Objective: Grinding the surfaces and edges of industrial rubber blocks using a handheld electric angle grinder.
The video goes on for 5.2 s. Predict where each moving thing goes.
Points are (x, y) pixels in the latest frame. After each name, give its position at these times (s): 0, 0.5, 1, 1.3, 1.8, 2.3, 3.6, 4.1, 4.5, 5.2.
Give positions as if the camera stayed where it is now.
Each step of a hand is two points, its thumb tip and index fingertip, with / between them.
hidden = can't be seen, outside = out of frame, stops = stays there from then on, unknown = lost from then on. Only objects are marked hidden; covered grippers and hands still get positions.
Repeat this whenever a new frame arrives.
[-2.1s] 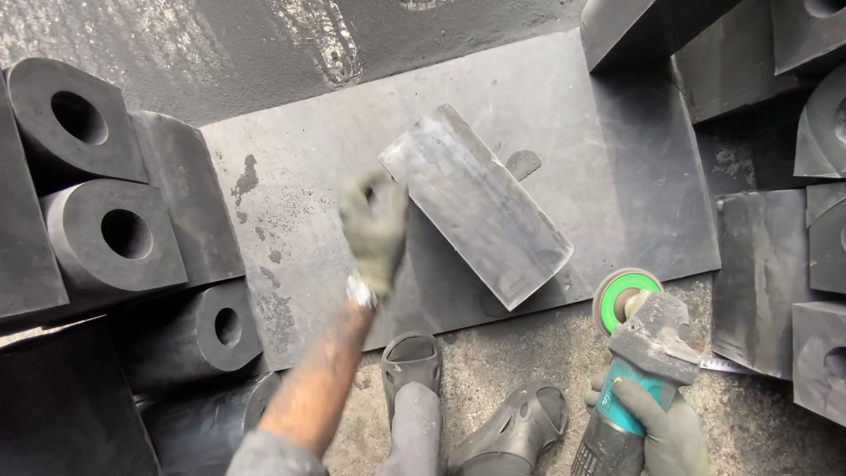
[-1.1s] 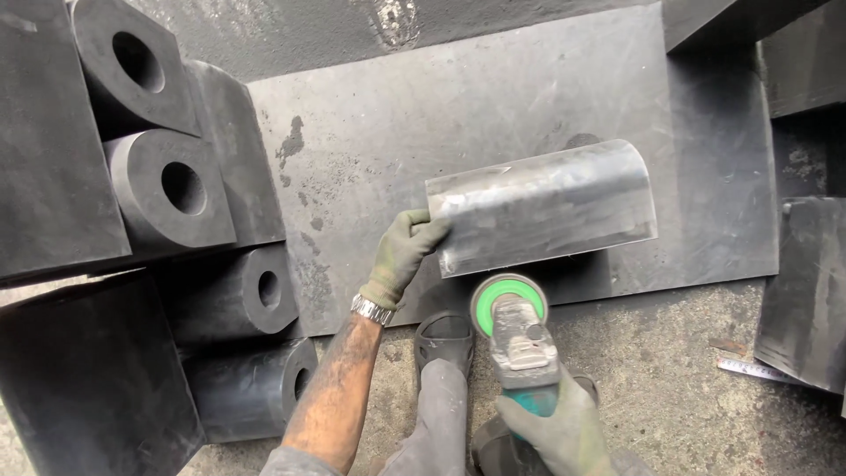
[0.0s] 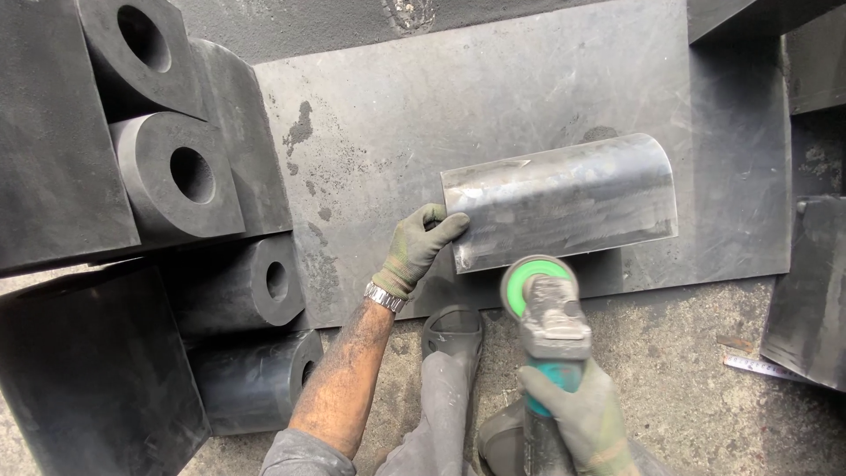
D-shaped dark rubber block with a bore: (560, 202) (562, 203) (559, 202) (559, 199) (556, 204) (556, 200) (560, 195) (568, 257) (662, 215) (664, 269)
teal angle grinder with green disc: (553, 354) (525, 356) (586, 344) (631, 342) (634, 338) (666, 343) (623, 356) hidden hidden outside
left hand: (463, 221)/(456, 225) (464, 219)/(457, 225) (462, 218)/(457, 222) (464, 215)/(457, 218) (464, 216)/(458, 222) (460, 215)/(454, 222) (468, 215)/(461, 228) (630, 350)/(551, 307) (678, 280)/(663, 230) (759, 405)/(685, 316)
right hand: (525, 375)/(538, 362) (503, 383)/(520, 361) (566, 366)/(567, 357) (609, 359)/(605, 351) (614, 351)/(612, 344) (641, 358)/(638, 348) (603, 407)/(606, 379) unknown

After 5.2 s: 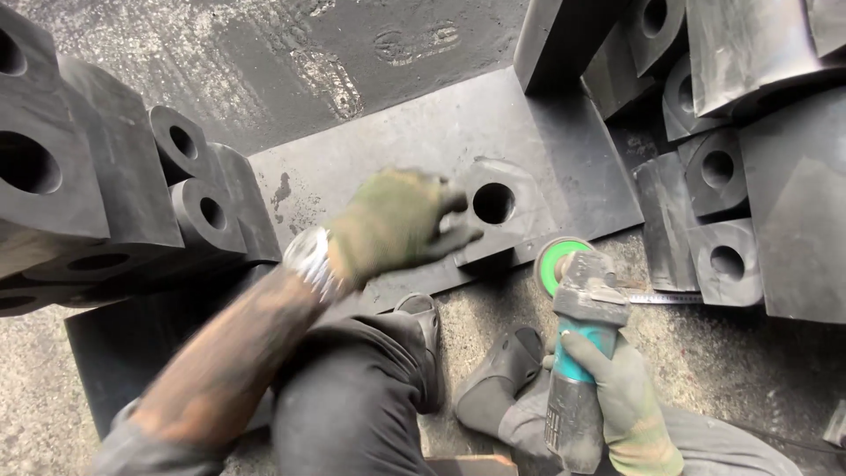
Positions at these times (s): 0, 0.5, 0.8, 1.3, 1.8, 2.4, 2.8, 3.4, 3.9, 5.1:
teal angle grinder with green disc: (584, 337) (593, 326) (563, 327) (580, 319) (584, 319) (541, 346) (553, 332) (545, 321) (564, 298) (522, 331)
left hand: (480, 238)/(456, 216) (585, 421)/(604, 383) (554, 407)/(548, 378) (570, 400)/(572, 384) (567, 401)/(565, 392) (558, 409)/(554, 411) (558, 410)/(559, 398) (568, 393)/(563, 365) (553, 388)/(550, 352) (554, 385)/(538, 356)
right hand: (572, 336)/(566, 333) (576, 323)/(578, 319) (540, 341)/(558, 335) (558, 334)/(571, 336) (555, 331)/(566, 338) (527, 354)/(539, 344) (531, 341)/(544, 338) (519, 334)/(534, 330) (538, 314)/(544, 318) (508, 348)/(527, 333)

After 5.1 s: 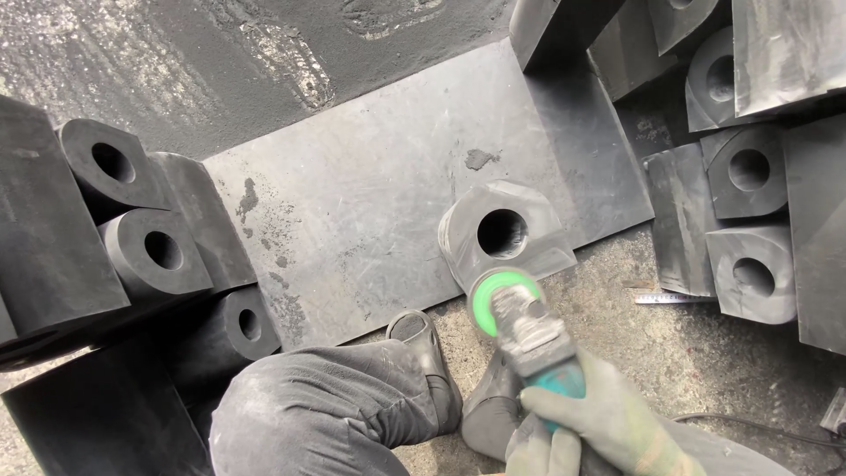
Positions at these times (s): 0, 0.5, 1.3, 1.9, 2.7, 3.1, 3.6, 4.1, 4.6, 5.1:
D-shaped dark rubber block with a bore: (502, 238) (502, 238) (502, 238) (502, 238) (502, 238) (502, 238) (502, 238) (499, 233) (466, 232) (471, 238)
teal angle grinder with green disc: (542, 361) (550, 350) (534, 370) (553, 346) (548, 338) (534, 348) (552, 348) (695, 323) (591, 371) (526, 383)
left hand: (582, 424)/(564, 394) (573, 432)/(562, 416) (587, 428)/(576, 407) (582, 434)/(574, 411) (572, 418)/(560, 404) (572, 420)/(554, 395) (594, 429)/(587, 402) (489, 236)/(426, 221) (453, 214)/(463, 162) (462, 225)/(486, 180)
right hand: (528, 384)/(546, 360) (535, 380)/(546, 363) (525, 401)/(537, 373) (522, 378)/(548, 353) (527, 371)/(545, 349) (514, 380)/(527, 352) (535, 378)/(547, 358) (680, 335)/(668, 310) (569, 397)/(577, 376) (507, 421)/(529, 371)

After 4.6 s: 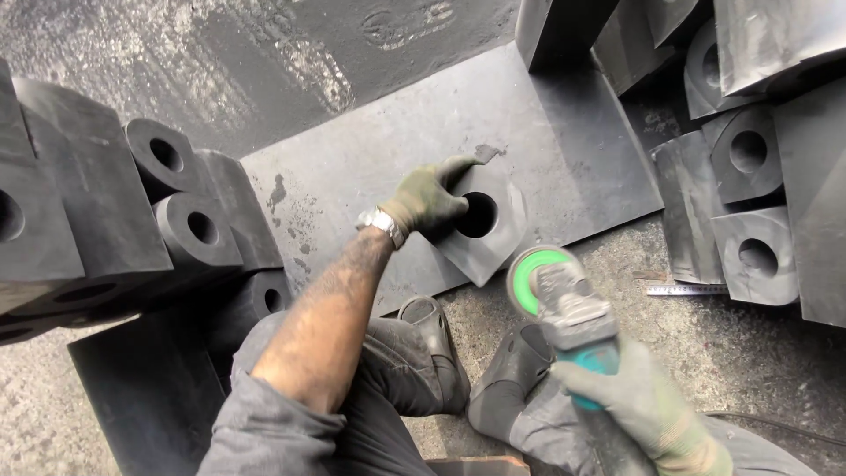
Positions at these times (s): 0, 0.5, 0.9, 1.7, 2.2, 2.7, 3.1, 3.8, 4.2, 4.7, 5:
teal angle grinder with green disc: (582, 344) (522, 357) (561, 330) (542, 343) (525, 359) (513, 353) (526, 329) (541, 321) (570, 310) (599, 305) (656, 313)
left hand: (463, 203)/(474, 157) (470, 211)/(494, 172) (475, 208)/(491, 170) (480, 210)/(494, 176) (475, 217)/(496, 182) (481, 218)/(501, 184) (495, 185)/(498, 183) (494, 182)/(497, 182) (492, 182)/(496, 181) (494, 184)/(493, 182) (485, 206)/(446, 185)
right hand: (557, 364)/(571, 351) (500, 386)/(527, 349) (531, 362)/(555, 347) (519, 368)/(546, 348) (519, 393)/(535, 361) (507, 385)/(524, 356) (506, 356)/(530, 333) (513, 354)/(542, 338) (536, 334)/(560, 330) (568, 332)/(581, 327) (628, 320)/(631, 311)

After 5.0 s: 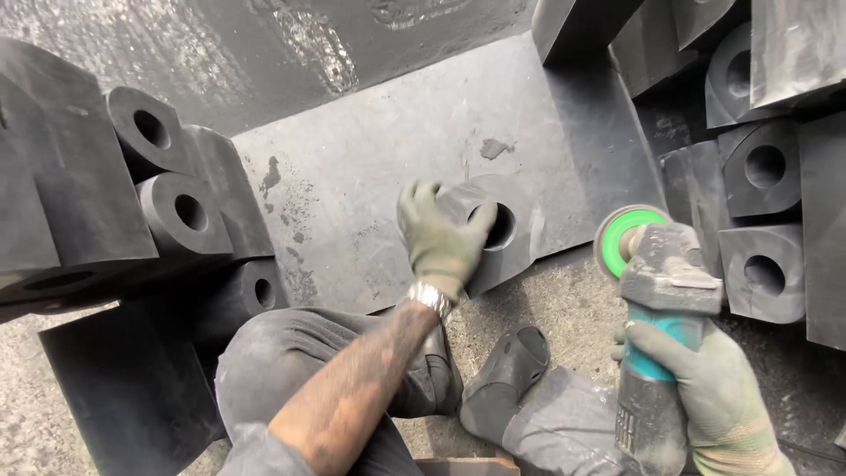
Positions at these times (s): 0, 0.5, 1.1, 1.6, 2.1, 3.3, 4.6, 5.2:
teal angle grinder with green disc: (661, 317) (540, 369) (562, 351) (567, 341) (568, 331) (545, 368) (570, 365) (578, 354)
left hand: (488, 203)/(447, 180) (458, 220)/(461, 146) (478, 225)/(490, 148) (493, 222)/(479, 154) (491, 185)/(484, 154) (493, 188)/(487, 159) (489, 185)/(483, 160) (486, 182)/(485, 162)
right hand: (634, 324)/(634, 314) (516, 393)/(542, 364) (535, 380)/(560, 356) (538, 374)/(563, 357) (539, 359)/(560, 344) (526, 396)/(550, 361) (555, 381)/(562, 376) (555, 371)/(569, 363)

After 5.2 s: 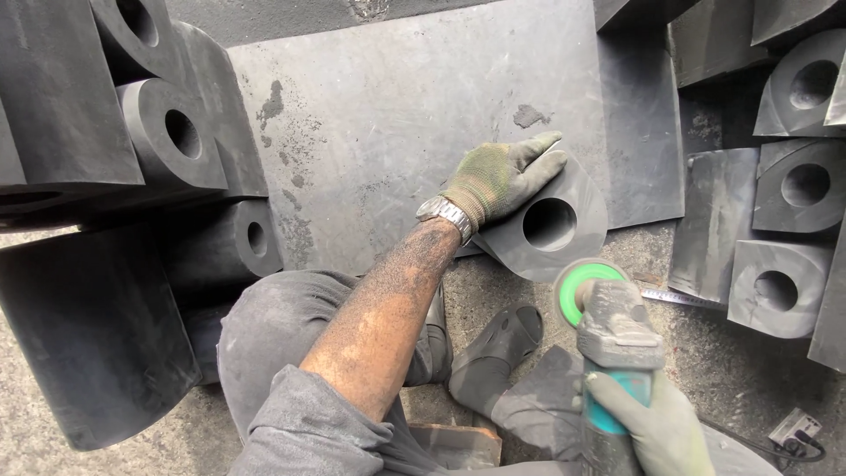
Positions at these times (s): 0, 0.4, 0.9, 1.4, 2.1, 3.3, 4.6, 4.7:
D-shaped dark rubber block with a bore: (545, 221) (544, 221) (544, 221) (544, 219) (543, 221) (547, 220) (532, 210) (530, 208)
teal angle grinder with green disc: (617, 360) (614, 360) (624, 357) (632, 340) (564, 351) (648, 356) (577, 364) (551, 368)
left hand: (561, 161)/(555, 136) (558, 154)/(556, 134) (558, 157)/(557, 136) (558, 156)/(556, 137) (554, 156)/(556, 135) (567, 160)/(557, 147) (527, 205)/(570, 143) (528, 207)/(572, 142)
right hand: (594, 375)/(601, 366) (587, 377)/(598, 371) (600, 372)/(604, 365) (610, 355)/(605, 353) (550, 371)/(562, 358) (625, 367)/(622, 359) (558, 386)/(567, 368) (541, 397)/(556, 365)

